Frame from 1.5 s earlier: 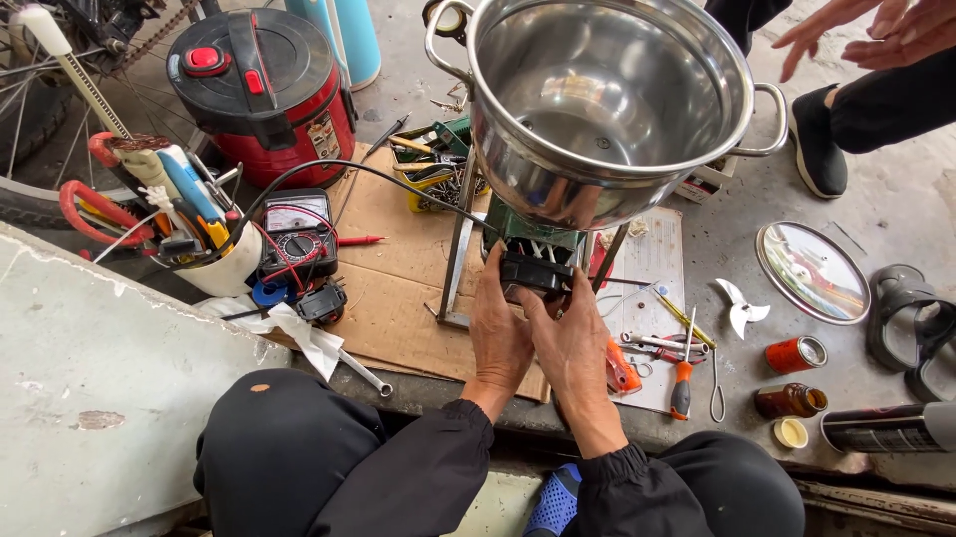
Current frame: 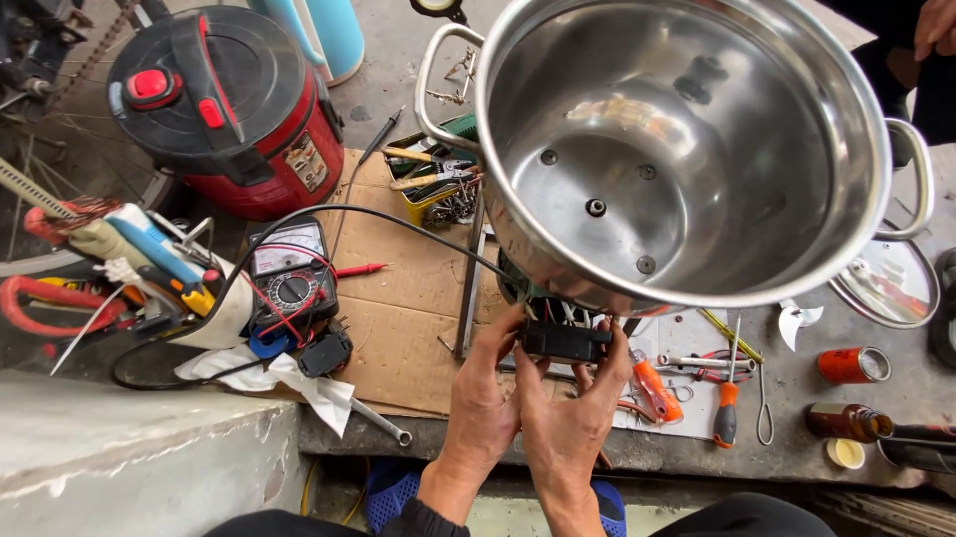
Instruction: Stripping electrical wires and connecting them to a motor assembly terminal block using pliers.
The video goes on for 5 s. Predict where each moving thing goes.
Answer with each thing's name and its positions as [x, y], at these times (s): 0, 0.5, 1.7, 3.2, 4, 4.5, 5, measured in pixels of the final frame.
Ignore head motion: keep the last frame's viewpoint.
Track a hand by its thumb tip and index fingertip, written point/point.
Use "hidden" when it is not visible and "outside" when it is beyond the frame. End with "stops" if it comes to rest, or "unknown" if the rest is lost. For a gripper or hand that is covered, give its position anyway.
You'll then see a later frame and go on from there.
black plastic terminal box cover: [565, 342] [557, 347] [553, 355] [565, 329] [585, 320] [576, 320] [543, 325]
left hand: [545, 368]/[521, 308] [529, 377]/[534, 314] [537, 379]/[526, 321] [548, 359]/[522, 312] [541, 337]/[515, 298] [524, 329]/[556, 321] [495, 334]/[527, 331]
right hand: [515, 361]/[613, 324] [513, 366]/[609, 325] [503, 375]/[603, 340] [525, 345]/[617, 313] [535, 324]/[632, 296] [526, 342]/[633, 303] [668, 385]/[674, 319]

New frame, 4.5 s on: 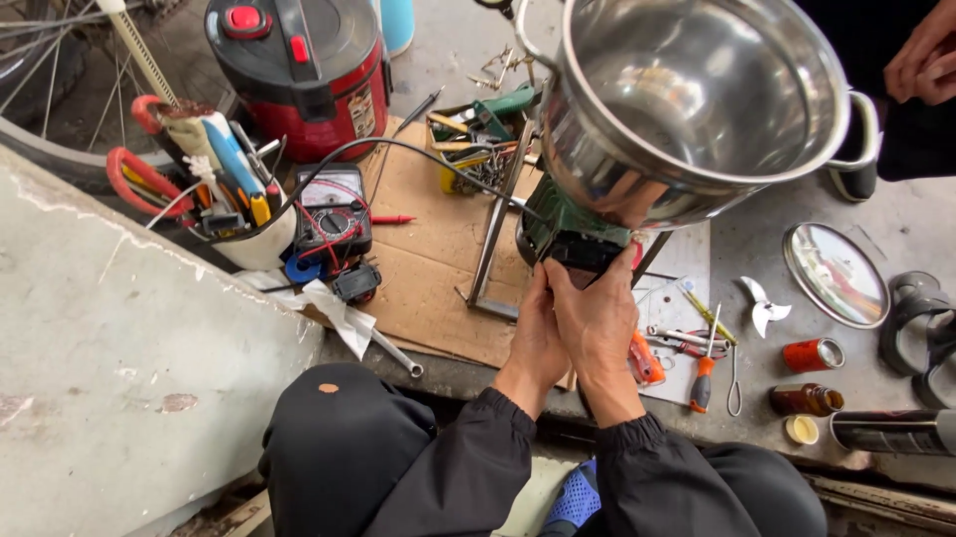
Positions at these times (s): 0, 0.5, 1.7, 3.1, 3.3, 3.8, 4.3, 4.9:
black plastic terminal box cover: [583, 258] [553, 267] [580, 273] [581, 258] [581, 257] [576, 254] [586, 264] [591, 302]
left hand: [537, 270]/[564, 269] [513, 266]/[539, 275] [583, 244]/[550, 255] [590, 240]/[533, 239] [590, 237]/[531, 238] [590, 244]/[522, 241] [526, 271]/[554, 262] [525, 280]/[554, 277]
right hand: [543, 260]/[631, 240] [656, 298]/[664, 253] [580, 294]/[602, 269] [576, 279]/[599, 270] [575, 279]/[600, 260] [584, 277]/[605, 251] [600, 292]/[612, 266] [617, 334]/[634, 288]

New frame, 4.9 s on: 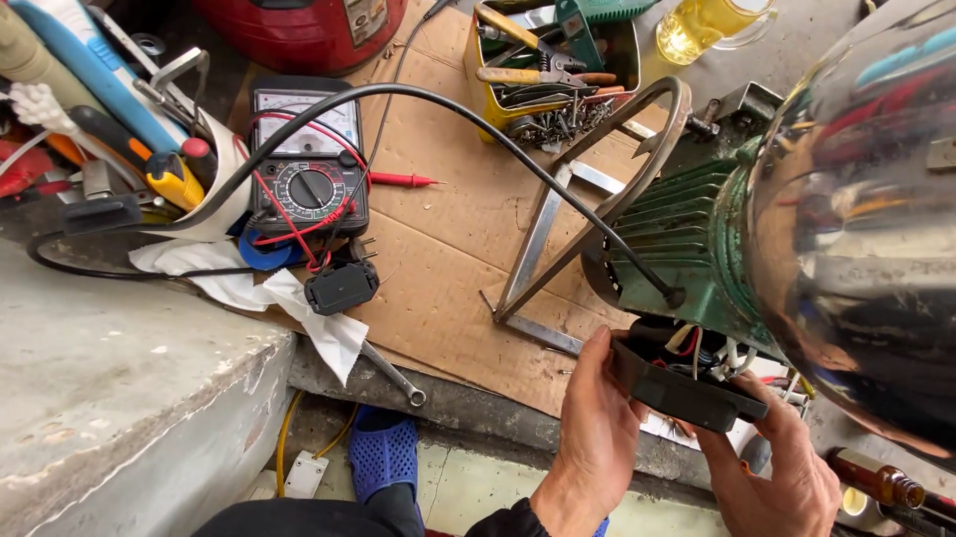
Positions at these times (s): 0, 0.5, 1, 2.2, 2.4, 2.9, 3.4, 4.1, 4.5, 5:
black plastic terminal box cover: [684, 388] [662, 383] [659, 364] [648, 340] [653, 337] [691, 360] [685, 359] [687, 364] [670, 359] [667, 371]
left hand: [596, 335]/[640, 340] [589, 333]/[627, 312] [591, 332]/[623, 317] [588, 291]/[590, 301] [590, 295]/[586, 298] [766, 396]/[634, 317] [728, 396]/[636, 315] [726, 406]/[638, 313] [705, 392]/[625, 312] [674, 393]/[620, 302]
right hand: [700, 425]/[752, 383] [689, 432]/[730, 367] [675, 408]/[713, 355] [670, 405]/[709, 384] [670, 398]/[714, 379] [689, 394]/[733, 369] [689, 408]/[749, 347] [689, 411]/[721, 369] [687, 410]/[710, 386] [672, 426]/[713, 352]

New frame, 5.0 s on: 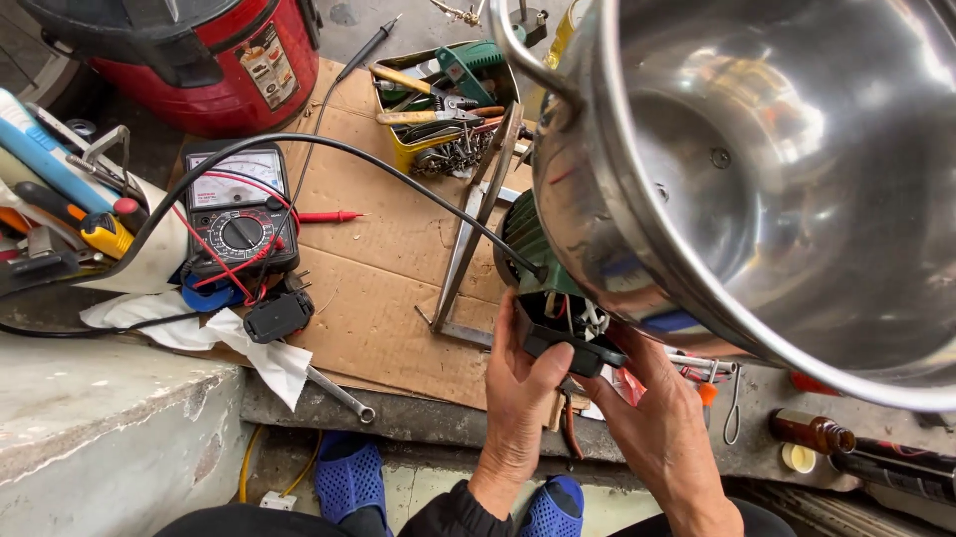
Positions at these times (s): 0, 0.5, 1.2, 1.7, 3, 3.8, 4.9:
black plastic terminal box cover: [568, 342] [560, 345] [546, 339] [554, 340] [553, 377] [551, 393] [555, 384]
black cylindrical capacitor: hidden hidden hidden [602, 332] [605, 346] [635, 370] [609, 331]
left hand: [558, 355]/[523, 288] [551, 366]/[524, 295] [555, 338]/[554, 293] [547, 326]/[556, 287] [589, 390]/[544, 308] [611, 417]/[546, 323] [608, 412]/[529, 323]
right hand: [584, 391]/[611, 319] [608, 389]/[596, 329] [608, 340]/[564, 321] [622, 335]/[597, 333] [620, 370]/[608, 356] [652, 398]/[642, 373] [620, 359]/[608, 346]

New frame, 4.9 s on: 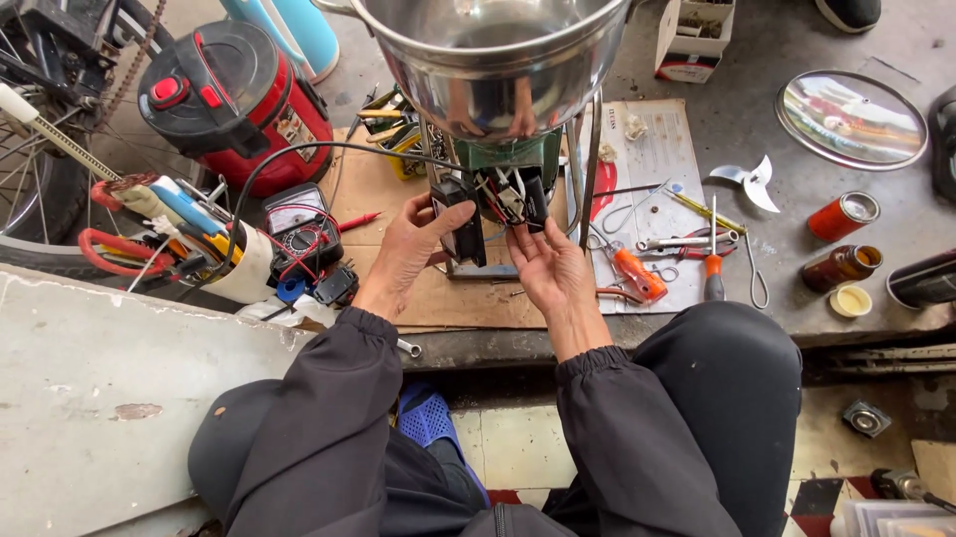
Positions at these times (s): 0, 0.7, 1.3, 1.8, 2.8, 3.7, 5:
black cylindrical capacitor: [535, 203] [525, 200] [531, 202] [532, 200] [537, 202] [529, 211] [572, 250]
left hand: [476, 206]/[444, 197] [462, 204]/[450, 201] [471, 209]/[446, 198] [469, 206]/[445, 198] [465, 205]/[440, 198] [469, 194]/[439, 192] [499, 197]/[502, 215]
right hand: [549, 218]/[546, 219] [539, 213]/[531, 211] [544, 213]/[542, 212] [553, 200]/[540, 209] [565, 198]/[546, 213] [537, 234]/[545, 227] [599, 241]/[580, 246]

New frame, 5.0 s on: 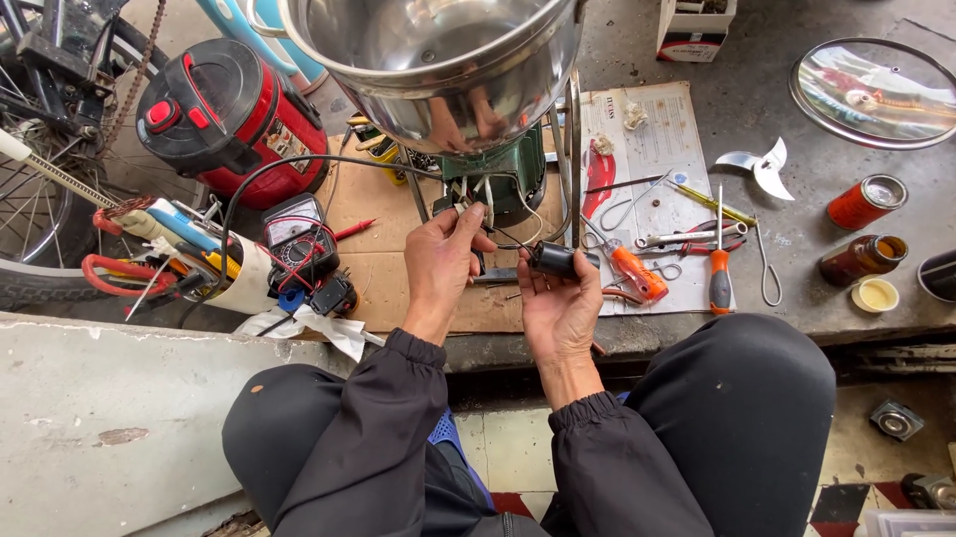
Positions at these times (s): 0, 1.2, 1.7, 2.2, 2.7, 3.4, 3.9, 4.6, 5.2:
black cylindrical capacitor: [557, 260] [557, 257] [573, 258] [539, 269] stops
left hand: [476, 209]/[483, 227] [494, 254]/[485, 246] [492, 268]/[488, 260] [490, 225]/[481, 222] [465, 229]/[484, 229] [470, 228]/[482, 231] [484, 227]/[490, 241] [478, 212]/[490, 219] [491, 241]/[491, 231]
right hand: [584, 250]/[566, 254] [587, 241]/[561, 248] [560, 242]/[564, 243] [515, 255]/[536, 247] [521, 258]/[542, 247] stops

